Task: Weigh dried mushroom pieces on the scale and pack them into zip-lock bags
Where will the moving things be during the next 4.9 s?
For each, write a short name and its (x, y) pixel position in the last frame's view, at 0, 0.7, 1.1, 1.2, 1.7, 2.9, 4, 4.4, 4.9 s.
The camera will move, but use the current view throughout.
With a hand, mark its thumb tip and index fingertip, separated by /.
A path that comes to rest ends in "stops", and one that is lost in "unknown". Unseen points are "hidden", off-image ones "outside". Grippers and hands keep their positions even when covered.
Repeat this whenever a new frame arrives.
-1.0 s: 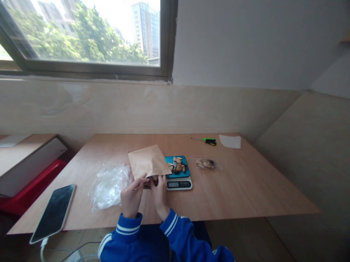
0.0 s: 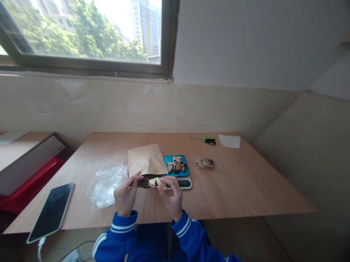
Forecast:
dark curled dried mushroom piece: hidden hidden hidden hidden (181, 167) (180, 167) (207, 172) (201, 172) (203, 181)
pale dried mushroom pieces: (156, 183) (172, 157) (172, 160) stops
left hand: (138, 178)/(142, 178) (132, 180)/(135, 180) (132, 180)/(135, 180) (132, 180)/(135, 180) (134, 180)/(137, 180) (134, 179)/(137, 180) (136, 179)/(139, 179) (137, 179)/(141, 180) (125, 186)/(123, 181)
right hand: (160, 186)/(160, 181) (170, 156)/(171, 156) (182, 152)/(180, 155) (188, 153)/(184, 156) (197, 171)/(193, 173) (178, 170)/(179, 163) (204, 176)/(209, 171) (199, 176)/(205, 170) (202, 183)/(207, 178)

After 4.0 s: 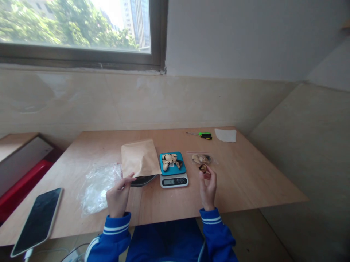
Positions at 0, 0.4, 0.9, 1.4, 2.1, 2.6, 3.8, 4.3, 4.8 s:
clear zip-lock bag: hidden hidden hidden (104, 186) (100, 184) (131, 170) (141, 180) (150, 174) (159, 176)
dark curled dried mushroom piece: (203, 168) (198, 169) (201, 177) stops
left hand: (131, 179)/(134, 180) (132, 179)/(136, 179) (119, 187)/(117, 181) (116, 188)/(115, 187) (97, 188)/(95, 192) (131, 184)/(129, 187) (145, 184)/(140, 175) (146, 172)/(148, 161) (154, 172)/(156, 167)
right hand: (201, 172)/(206, 167) (196, 173)/(202, 166) (199, 179)/(204, 173) (192, 177)/(191, 172) (137, 193)/(134, 179) (136, 184)/(134, 183) (149, 181)/(143, 181) (178, 164)/(176, 160) (184, 165)/(181, 160)

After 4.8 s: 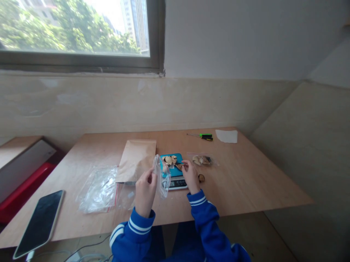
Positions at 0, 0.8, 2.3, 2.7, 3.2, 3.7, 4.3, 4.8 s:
clear zip-lock bag: (159, 178) (159, 183) (152, 187) (152, 187) (155, 187) (153, 187) (155, 185) (155, 179)
pale dried mushroom pieces: (168, 159) (168, 159) (174, 157) (179, 155) (158, 177) (154, 184) (154, 185) hidden
dark dried mushroom slices: (179, 166) (167, 174) (154, 195) (154, 195) hidden hidden hidden hidden
pale dried mushroom slice with dark edge: (166, 168) (166, 168) (166, 168) (166, 168) (166, 168) (166, 168) (172, 158) (156, 176)
left hand: (154, 174)/(156, 169) (154, 174)/(158, 174) (146, 177)/(149, 176) (146, 177)/(149, 176) (148, 177)/(150, 176) (145, 176)/(147, 176) (146, 177)/(149, 176) (145, 174)/(147, 170)
right hand: (184, 166)/(182, 162) (163, 174)/(166, 169) (171, 157)/(171, 155) (175, 153)/(176, 151) (161, 174)/(160, 169) (171, 164)/(166, 162) (169, 164)/(170, 156) (158, 197)/(168, 168)

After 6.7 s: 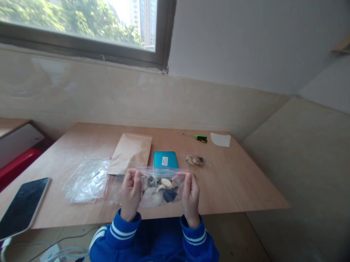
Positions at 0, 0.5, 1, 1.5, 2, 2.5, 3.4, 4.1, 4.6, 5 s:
left hand: (139, 171)/(139, 178) (135, 172)/(136, 177) (154, 183)/(158, 184) (156, 179)/(157, 178) (152, 178)/(153, 177) (151, 179)/(152, 180) (150, 180)/(151, 180) (151, 180)/(151, 180) (155, 182)/(153, 186) (151, 180)/(150, 182)
right hand: (188, 175)/(177, 178) (188, 177)/(176, 181) (159, 183)/(158, 179) (162, 175)/(160, 181) (158, 178)/(157, 184) (158, 178)/(158, 180) (161, 178)/(158, 184) (167, 176)/(165, 180) (162, 179)/(162, 184) (166, 178)/(165, 182)

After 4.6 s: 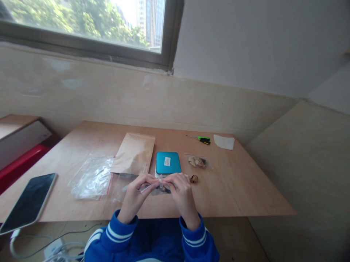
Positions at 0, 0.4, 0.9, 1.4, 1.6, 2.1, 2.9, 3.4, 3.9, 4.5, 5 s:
clear zip-lock bag: (159, 186) (159, 187) (158, 187) (157, 187) (157, 187) (156, 192) (155, 199) stops
right hand: (165, 179)/(164, 184) (169, 178)/(168, 182) (168, 181)/(163, 181) (161, 186)/(164, 185) (161, 185)/(163, 185) (168, 185)/(155, 183) (162, 190)/(161, 182) (162, 186)/(164, 190) (163, 186)/(162, 189) (161, 184)/(160, 188) (163, 184)/(162, 194)

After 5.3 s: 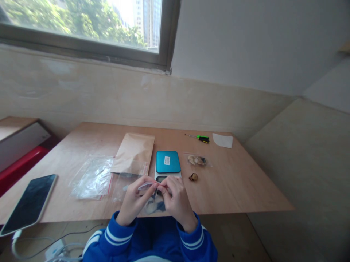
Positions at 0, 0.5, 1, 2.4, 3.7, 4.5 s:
clear zip-lock bag: (155, 198) (156, 198) (154, 198) (152, 195) (155, 187) (202, 160)
left hand: (156, 185)/(156, 186) (157, 186)/(158, 186) (150, 182)/(153, 185) (146, 180)/(147, 181) (137, 174)/(140, 176) (141, 180)/(144, 182)
right hand: (161, 184)/(161, 192) (164, 183)/(163, 194) (160, 186)/(160, 189) (161, 184)/(162, 189) (174, 181)/(173, 174) (209, 161)/(218, 162)

